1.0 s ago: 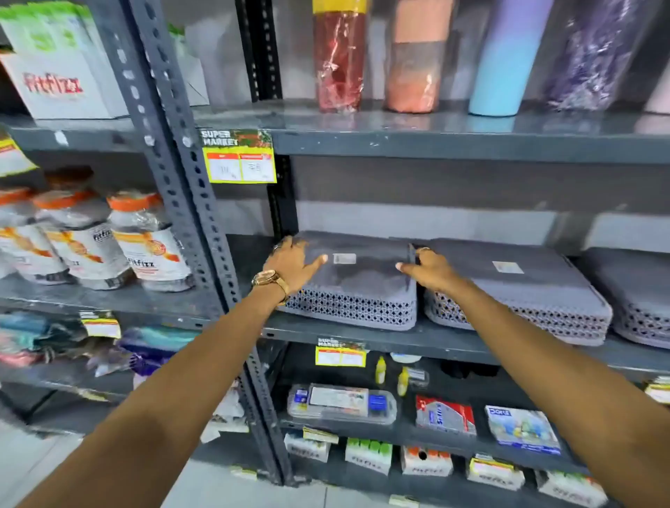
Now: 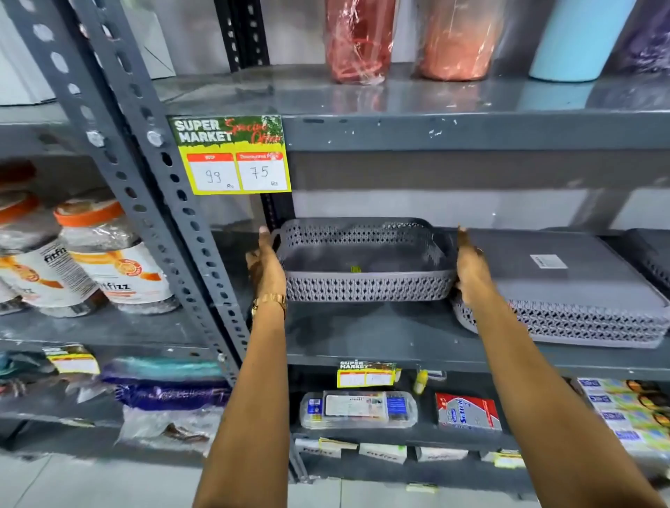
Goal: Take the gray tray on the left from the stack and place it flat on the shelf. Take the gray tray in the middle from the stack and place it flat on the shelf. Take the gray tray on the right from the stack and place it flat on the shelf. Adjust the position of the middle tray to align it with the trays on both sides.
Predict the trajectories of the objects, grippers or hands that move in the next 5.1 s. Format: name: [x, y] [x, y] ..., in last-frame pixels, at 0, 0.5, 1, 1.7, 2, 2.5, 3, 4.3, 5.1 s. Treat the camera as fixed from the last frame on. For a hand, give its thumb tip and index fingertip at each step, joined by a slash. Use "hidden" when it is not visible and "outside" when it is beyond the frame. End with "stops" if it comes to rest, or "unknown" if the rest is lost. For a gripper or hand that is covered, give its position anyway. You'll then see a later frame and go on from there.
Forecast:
gray perforated plastic tray: [364, 261] [362, 279] [362, 279] [362, 279] [362, 279] [362, 279] [362, 279] [362, 279] [370, 263]
gray perforated plastic tray: [560, 285] [560, 285] [558, 281] [606, 238] [580, 276] [586, 276] [586, 276] [586, 276] [552, 268]
gray perforated plastic tray: [649, 257] [649, 257] [649, 257] [649, 257] [649, 257] [649, 257] outside outside outside
left hand: [263, 233]/[270, 248] [355, 246]/[326, 237] [510, 240]/[476, 232] [524, 213]/[480, 221] [509, 277]/[475, 280] outside outside/[663, 236] outside/[654, 266] [477, 273]/[463, 256]
right hand: [464, 220]/[452, 247] [466, 248]/[463, 252] [623, 258]/[628, 252] outside outside/[662, 281] outside outside outside [646, 275]/[650, 275]

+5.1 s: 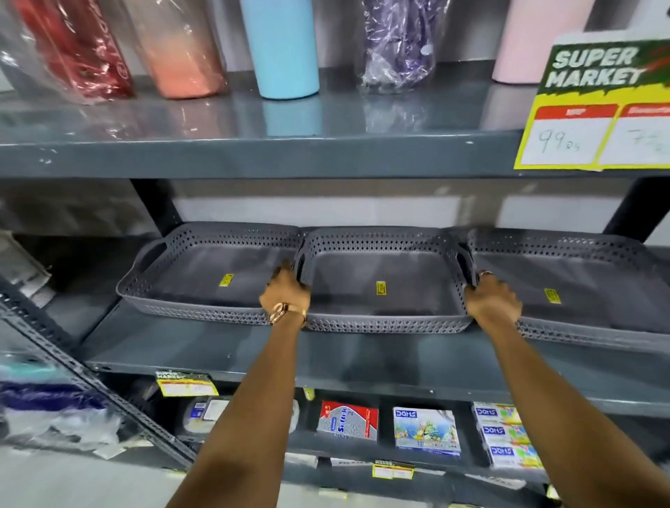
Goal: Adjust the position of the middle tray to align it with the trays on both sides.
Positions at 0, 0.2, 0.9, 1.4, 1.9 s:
gray perforated plastic tray: [215, 273] [215, 276] [199, 301] stops
gray perforated plastic tray: [383, 281] [382, 281] [384, 314] stops
gray perforated plastic tray: [571, 288] [568, 289] [600, 335] stops
left hand: [298, 286]/[292, 268] [299, 289]/[293, 281] [292, 315]/[282, 301] [291, 317]/[281, 305] [291, 318]/[280, 310]
right hand: [471, 290]/[484, 289] [468, 289]/[487, 291] [487, 332]/[497, 338] [490, 341]/[496, 344] [490, 335]/[503, 341]

